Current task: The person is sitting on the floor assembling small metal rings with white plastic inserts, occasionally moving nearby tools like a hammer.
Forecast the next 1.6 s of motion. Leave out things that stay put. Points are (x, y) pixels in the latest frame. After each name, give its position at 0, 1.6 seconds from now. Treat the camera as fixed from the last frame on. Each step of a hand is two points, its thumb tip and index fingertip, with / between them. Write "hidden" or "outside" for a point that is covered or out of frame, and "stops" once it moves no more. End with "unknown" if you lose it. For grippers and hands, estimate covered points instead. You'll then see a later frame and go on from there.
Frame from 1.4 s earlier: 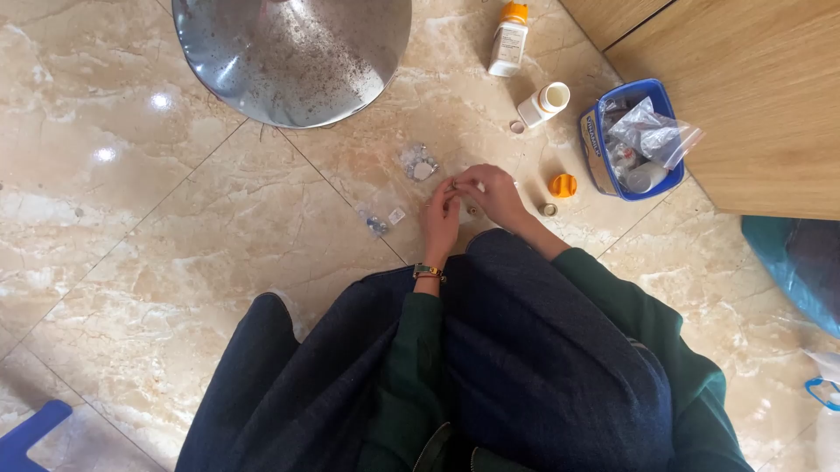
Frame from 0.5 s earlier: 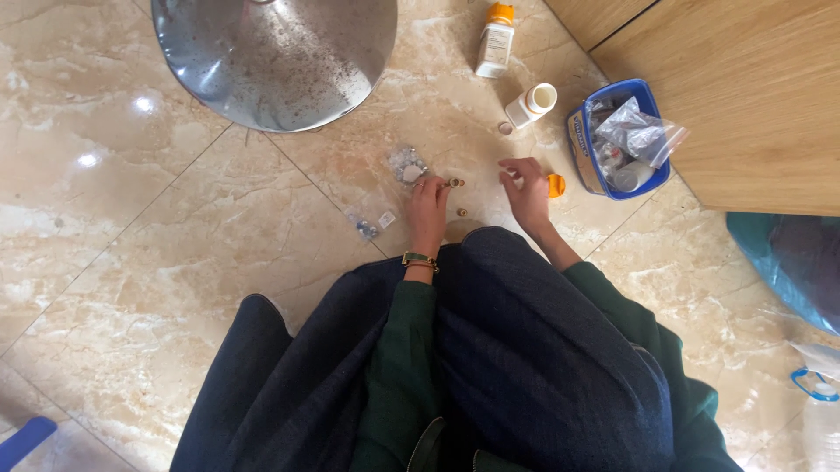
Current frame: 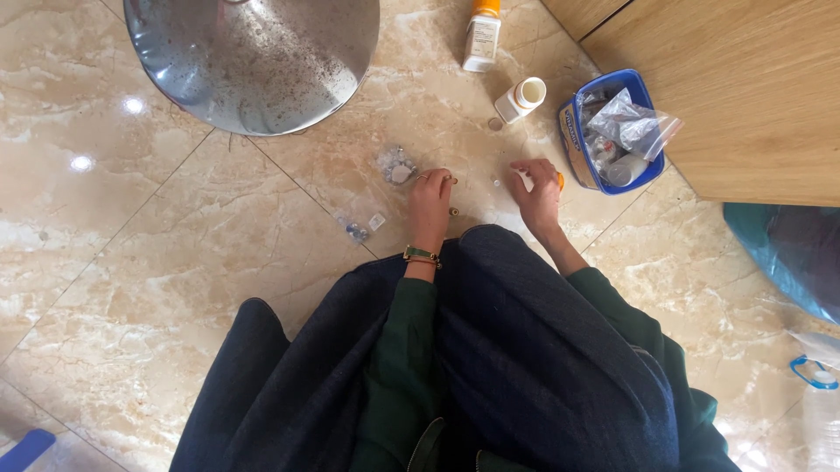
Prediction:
left hand: (453, 177)/(450, 176) (421, 223)/(419, 217)
right hand: (511, 174)/(510, 166) (479, 174)/(478, 160)

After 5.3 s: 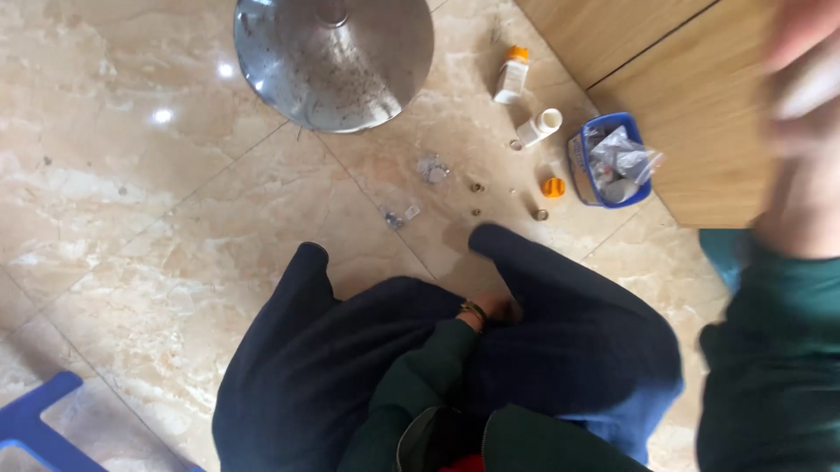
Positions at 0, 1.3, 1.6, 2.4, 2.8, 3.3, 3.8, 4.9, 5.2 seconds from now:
thin white disc: hidden hidden hidden (454, 185) (456, 191) (471, 187) (464, 187) stops
left hand: (506, 322)/(511, 304) (422, 189)/(413, 179) (424, 184)/(421, 181) (451, 189)/(444, 177) (456, 195)/(455, 190) (418, 186)/(416, 179) (457, 195)/(454, 193) stops
right hand: (767, 123)/(769, 112) (500, 162)/(505, 140) (503, 167)/(507, 146) (462, 187)/(459, 186) (462, 193)/(461, 186) (473, 194)/(475, 176) (470, 195)/(470, 178) (469, 197)/(468, 188) (471, 189)/(473, 185)

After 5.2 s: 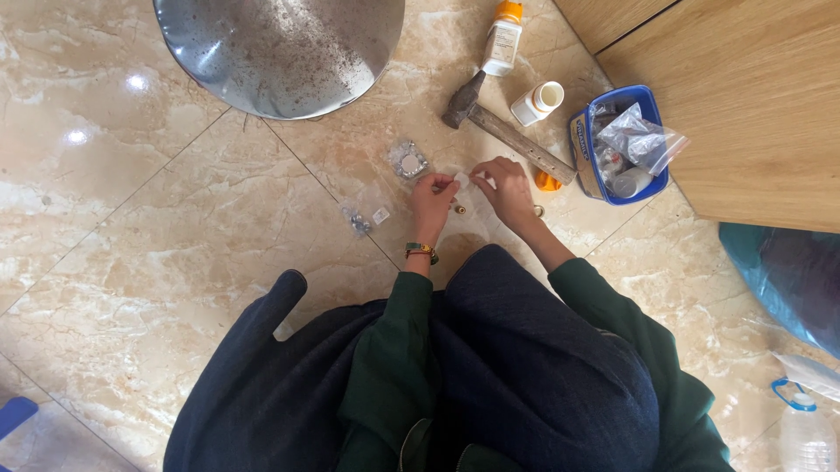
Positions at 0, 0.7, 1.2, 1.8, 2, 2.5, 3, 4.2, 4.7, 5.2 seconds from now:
small brass plunger: (459, 208) (459, 208) (459, 208) (459, 208) (459, 208) (460, 195) (460, 182) (460, 180) (459, 178) (472, 170)
right hand: (473, 178)/(475, 174) (462, 185)/(462, 179) (462, 203)/(468, 194) (480, 193)/(484, 185) (470, 207)/(477, 185) (476, 205)/(477, 197) (464, 184)/(464, 177) (466, 180)/(465, 177) (464, 181)/(463, 175) (467, 172)/(470, 167)

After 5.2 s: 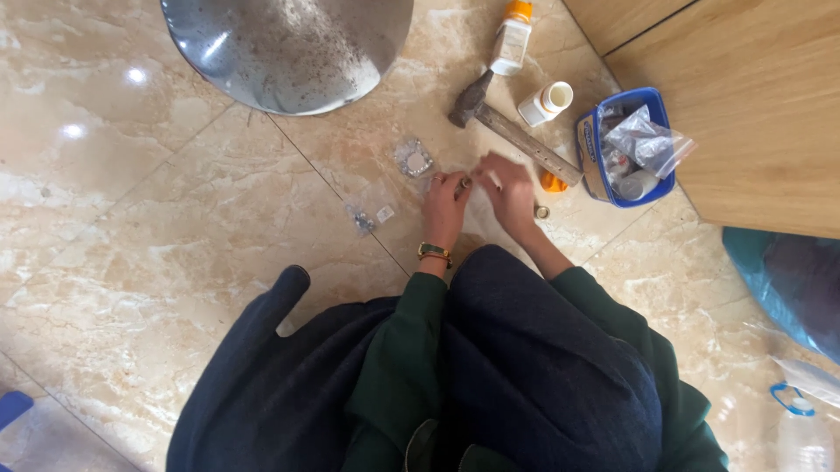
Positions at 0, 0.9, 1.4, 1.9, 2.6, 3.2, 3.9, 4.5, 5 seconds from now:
small brass plunger: (479, 170) (495, 167) stops
right hand: (474, 173)/(477, 167) (480, 191)/(478, 182) (466, 184)/(462, 181) (463, 182)/(458, 181) (463, 177)/(470, 166) (509, 191)/(514, 179) (473, 188)/(469, 184) (472, 185)/(471, 181) (468, 190)/(466, 187)

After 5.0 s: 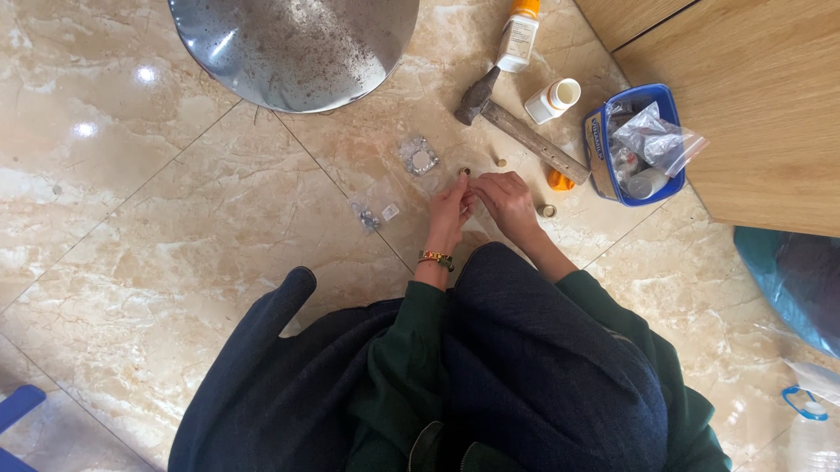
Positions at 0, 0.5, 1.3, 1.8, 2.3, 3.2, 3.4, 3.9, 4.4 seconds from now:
left hand: (463, 172)/(469, 189) (464, 175)/(472, 185) (464, 177)/(467, 186) (464, 176)/(467, 183) (453, 177)/(457, 180) (465, 176)/(464, 163) stops
right hand: (473, 186)/(472, 183) (473, 181)/(476, 181) (472, 183)/(471, 182) (470, 181)/(470, 180) (473, 171)/(471, 167) stops

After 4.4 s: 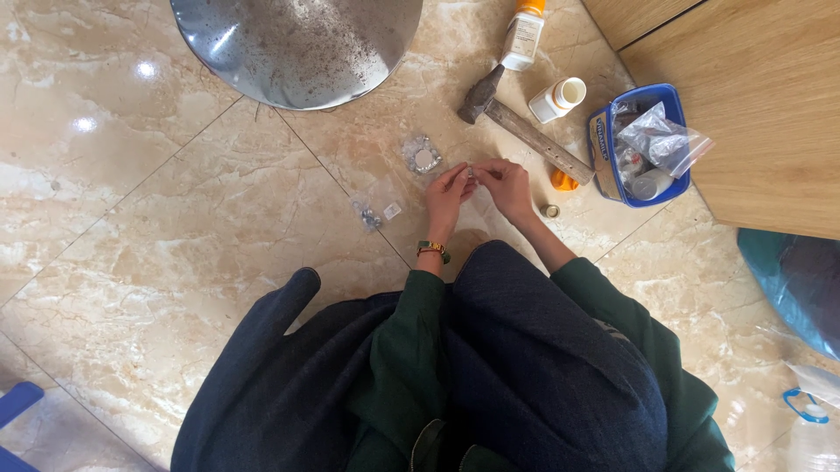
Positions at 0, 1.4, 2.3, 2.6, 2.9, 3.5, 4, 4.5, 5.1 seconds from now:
wooden-handled hammer: (520, 126) (520, 126) (520, 126) (520, 126) (520, 126) (520, 126) (518, 130) (522, 174) (505, 183)
small brass plunger: (504, 161) (504, 161) (498, 171) (496, 174) (492, 171) (480, 173) (469, 176) stops
right hand: (477, 172)/(472, 169) (509, 159)/(504, 143) (479, 176)/(472, 173) (478, 187)/(470, 176) (495, 176)/(492, 164) (467, 178)/(462, 177) (500, 144)/(504, 106) (493, 172)/(515, 169) (478, 182)/(500, 190)

